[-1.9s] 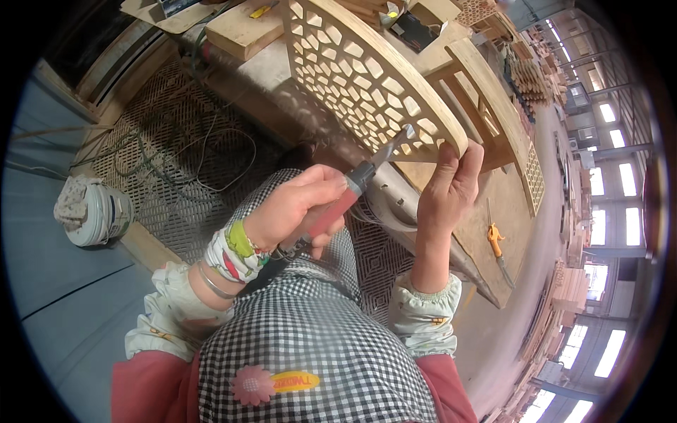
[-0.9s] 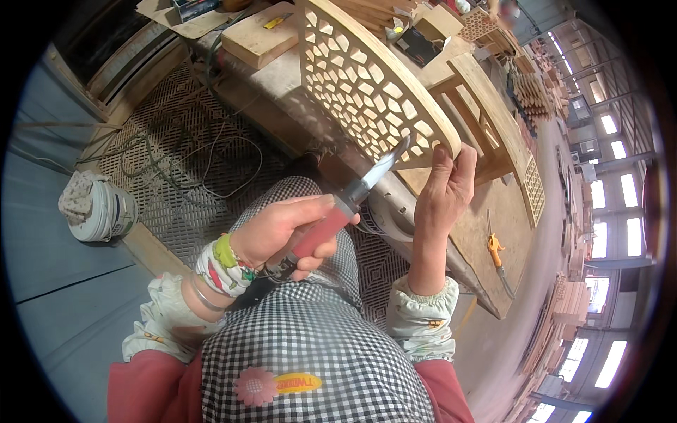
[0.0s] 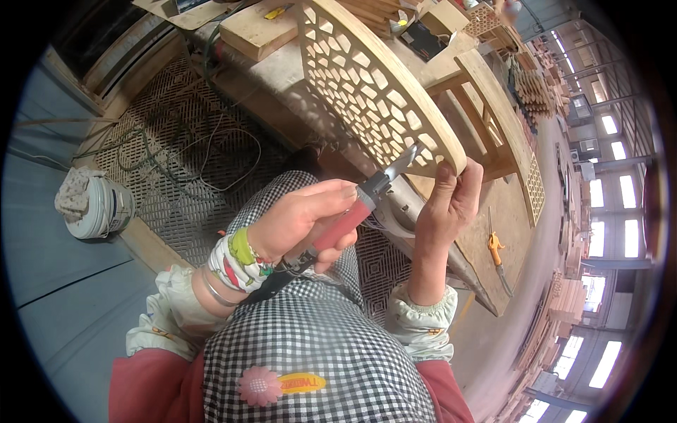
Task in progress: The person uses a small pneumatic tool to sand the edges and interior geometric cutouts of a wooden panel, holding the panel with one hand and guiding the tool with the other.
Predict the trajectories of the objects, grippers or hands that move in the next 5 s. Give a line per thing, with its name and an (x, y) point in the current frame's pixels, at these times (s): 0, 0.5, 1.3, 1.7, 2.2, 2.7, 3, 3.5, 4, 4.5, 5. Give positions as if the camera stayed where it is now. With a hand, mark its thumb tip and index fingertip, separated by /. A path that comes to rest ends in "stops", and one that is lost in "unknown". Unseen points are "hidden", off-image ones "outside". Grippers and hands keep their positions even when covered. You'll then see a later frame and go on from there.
red-handled pneumatic sanding tool: (354, 211) (351, 210) (351, 202) (335, 202) (345, 196) (330, 212) (341, 204) (347, 201) (345, 222) (361, 217) (368, 235)
left hand: (345, 190)/(359, 203) (344, 190)/(356, 191) (351, 206)/(355, 211) (339, 225)/(328, 187) (357, 216)/(339, 174) (336, 231)/(323, 191) (356, 220)/(340, 179) (362, 214)/(354, 197) (351, 239)/(351, 218) (375, 231)/(372, 211) (366, 220)/(383, 236)
right hand: (442, 160)/(441, 166) (440, 160)/(440, 167) (448, 146)/(447, 153) (432, 158)/(440, 167) (429, 163)/(440, 168) (444, 150)/(446, 155) (439, 155)/(443, 166) (446, 154)/(448, 157) (448, 159)/(449, 161) (443, 169)/(449, 171) (449, 172)/(454, 173)

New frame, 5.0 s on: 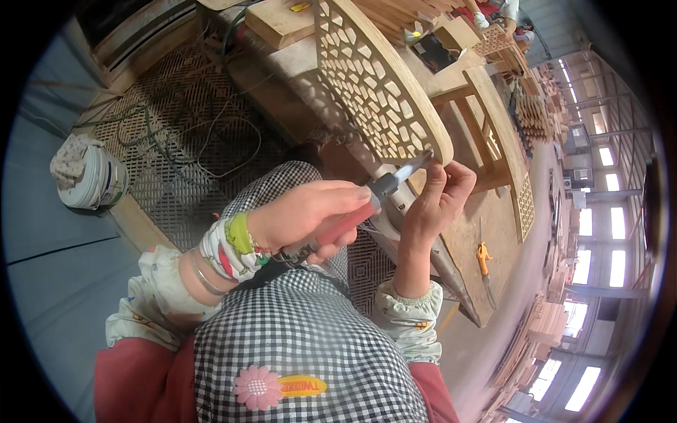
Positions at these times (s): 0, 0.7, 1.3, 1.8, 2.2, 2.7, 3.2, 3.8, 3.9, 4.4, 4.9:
red-handled pneumatic sanding tool: (358, 208) (357, 206) (361, 203) (355, 201) (334, 193) (346, 191) (348, 185) (348, 185) (349, 180) (346, 180) (330, 173)
left hand: (357, 192)/(371, 212) (356, 186)/(370, 196) (364, 202)/(361, 201) (361, 212)/(360, 204) (338, 191)/(334, 207) (343, 167)/(355, 197) (347, 165)/(353, 190) (357, 179)/(352, 196) (359, 180)/(354, 185) (354, 183)/(349, 180) (336, 185)/(324, 160)
right hand: (436, 161)/(441, 164) (440, 165)/(444, 168) (442, 163)/(443, 166) (442, 157)/(445, 164) (445, 146)/(446, 145) (440, 150)/(440, 146) (446, 149)/(445, 148) (442, 146)/(443, 144) (444, 145)/(442, 142) (439, 145)/(439, 146) (441, 143)/(443, 141)

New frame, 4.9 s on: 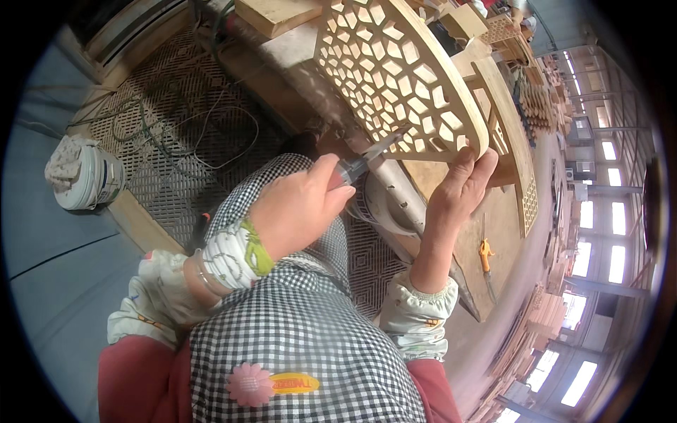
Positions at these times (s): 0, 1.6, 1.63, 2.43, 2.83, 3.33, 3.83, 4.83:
red-handled pneumatic sanding tool: (338, 178) (344, 190) (347, 196) (363, 164) (362, 161) (332, 165) (348, 147) (349, 161)
left hand: (347, 193)/(332, 162) (354, 189)/(350, 198) (354, 196)/(351, 202) (364, 186)/(356, 142) (363, 182)/(354, 142) (341, 180)/(331, 156) (357, 155)/(351, 129) (361, 142)/(362, 161)
right hand: (467, 148)/(467, 144) (469, 135)/(471, 129) (467, 135)/(470, 132) (461, 141)/(464, 138) (461, 140)/(465, 137) (487, 118)/(491, 112) (459, 127)/(448, 116) (454, 101)/(450, 104)

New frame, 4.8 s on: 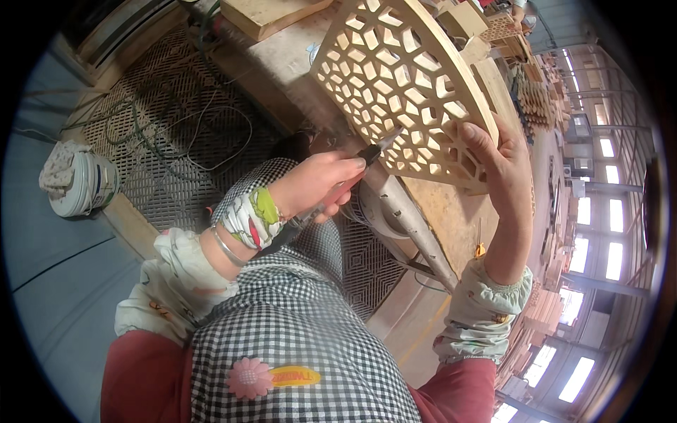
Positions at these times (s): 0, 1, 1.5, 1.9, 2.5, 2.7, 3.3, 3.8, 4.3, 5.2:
red-handled pneumatic sanding tool: (345, 180) (340, 170) (341, 168) (328, 169) (326, 163) (327, 165) (324, 166) (327, 162) (345, 144) (338, 158)
left hand: (358, 160)/(359, 179) (348, 146)/(348, 162) (354, 146)/(357, 159) (341, 174)/(339, 154) (337, 143)/(331, 161) (339, 143)/(335, 162) (327, 143)/(328, 160) (335, 144)/(340, 151) (354, 150)/(345, 136) (342, 172)/(328, 144)
right hand: (462, 122)/(455, 122) (467, 118)/(459, 110) (475, 115)/(460, 127) (472, 103)/(462, 117) (468, 110)/(453, 118) (469, 111)/(453, 118) (470, 117)/(457, 121) (471, 110)/(458, 115) (470, 108)/(453, 108) (459, 110)/(446, 111)

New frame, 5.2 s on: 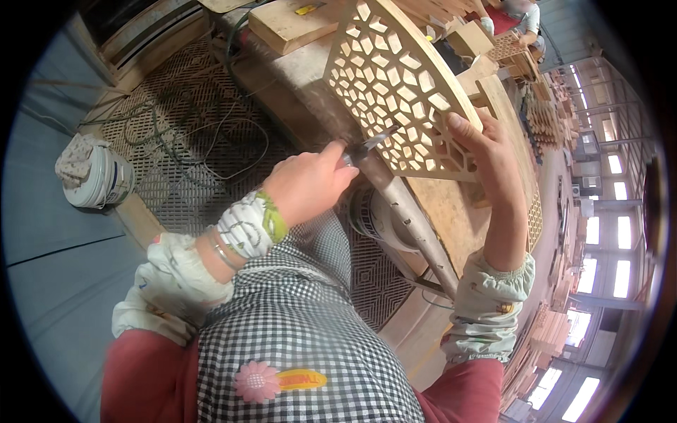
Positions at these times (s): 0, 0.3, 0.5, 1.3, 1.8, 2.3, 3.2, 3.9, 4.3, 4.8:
red-handled pneumatic sanding tool: (345, 161) (348, 159) (324, 182) (361, 161) (352, 168) (348, 167) (356, 195) (366, 194) (364, 195) (370, 198)
left hand: (348, 172)/(336, 149) (360, 167)/(348, 149) (331, 191)/(320, 165) (369, 173)/(354, 148) (366, 164)/(358, 174) (361, 167)/(350, 168) (356, 173)/(371, 199) (371, 168)/(375, 189) (368, 170)/(371, 193) (385, 178)/(377, 199)
right hand: (448, 112)/(439, 116) (452, 107)/(443, 110) (457, 99)/(447, 104) (450, 107)/(438, 107) (448, 106)/(438, 108) (451, 108)/(439, 103) (449, 104)/(441, 106) (452, 112)/(449, 108) (453, 115)/(449, 109) (456, 100)/(468, 93)

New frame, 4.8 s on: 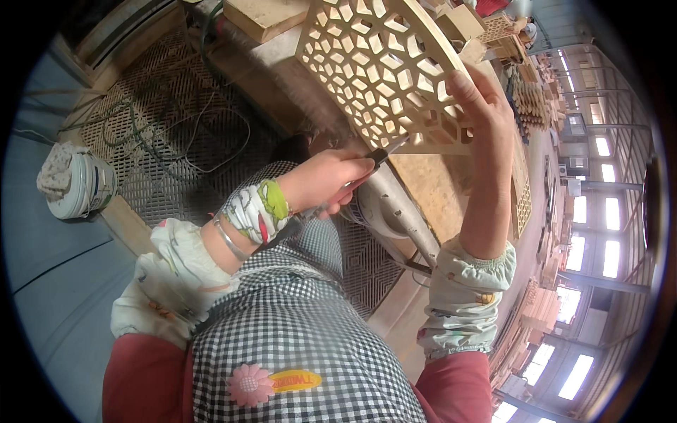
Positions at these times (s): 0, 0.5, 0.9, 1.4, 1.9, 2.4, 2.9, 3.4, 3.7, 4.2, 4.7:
wooden lattice panel: (379, 74) (385, 73) (379, 76) (390, 74) (390, 62) (380, 71) (374, 73) (407, 86) (427, 104) (436, 103) (437, 107)
red-handled pneumatic sanding tool: (353, 182) (337, 199) (366, 192) (378, 177) (298, 208) (354, 206) (374, 186) (305, 191) (225, 210) (301, 203) (339, 178)
left hand: (369, 160)/(361, 183) (342, 214)/(334, 183) (365, 224)/(352, 174) (376, 205)/(361, 158) (317, 233)/(303, 190) (371, 227)/(366, 186) (384, 203)/(371, 166) (311, 213)/(313, 173) (236, 217)/(235, 203) (312, 229)/(303, 193) (351, 201)/(334, 161)
right hand: (447, 72)/(459, 67) (464, 84)/(482, 75) (444, 93)/(470, 68) (445, 88)/(462, 61) (431, 121)/(469, 105) (415, 150)/(414, 143) (410, 150)/(415, 137) (433, 154)/(449, 144) (468, 169)/(494, 157) (477, 143)/(474, 136) (487, 134)/(480, 134)

